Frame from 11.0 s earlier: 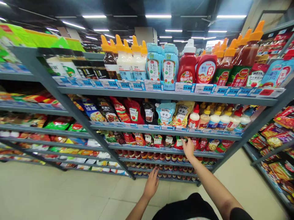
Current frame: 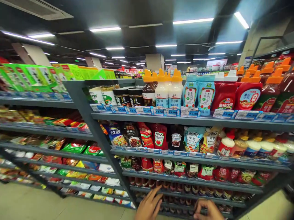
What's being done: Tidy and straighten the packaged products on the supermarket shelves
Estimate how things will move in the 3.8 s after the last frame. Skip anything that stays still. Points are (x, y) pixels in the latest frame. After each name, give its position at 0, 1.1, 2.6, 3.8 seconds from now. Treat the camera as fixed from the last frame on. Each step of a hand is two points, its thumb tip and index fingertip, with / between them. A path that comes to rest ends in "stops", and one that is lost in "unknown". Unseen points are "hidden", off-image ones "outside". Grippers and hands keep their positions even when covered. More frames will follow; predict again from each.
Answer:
left hand: (158, 201)/(163, 196) (148, 211)/(153, 204) (135, 216)/(141, 209) outside
right hand: (192, 216)/(197, 218) (190, 165)/(194, 166) (162, 171)/(163, 162) (146, 165)/(147, 156)

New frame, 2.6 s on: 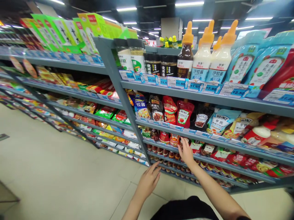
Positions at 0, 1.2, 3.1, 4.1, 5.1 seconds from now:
left hand: (158, 173)/(162, 169) (144, 178)/(145, 172) (118, 161)/(124, 158) (127, 155)/(131, 154) (53, 168)/(64, 163)
right hand: (179, 145)/(180, 139) (165, 138)/(166, 131) (165, 106)/(167, 105) (142, 142)/(139, 138) (103, 112)/(115, 110)

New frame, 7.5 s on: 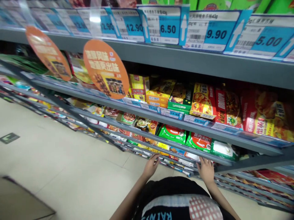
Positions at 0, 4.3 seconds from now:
left hand: (159, 159)/(162, 156) (93, 106)/(93, 104)
right hand: (199, 164)/(199, 158) (66, 161)/(92, 161)

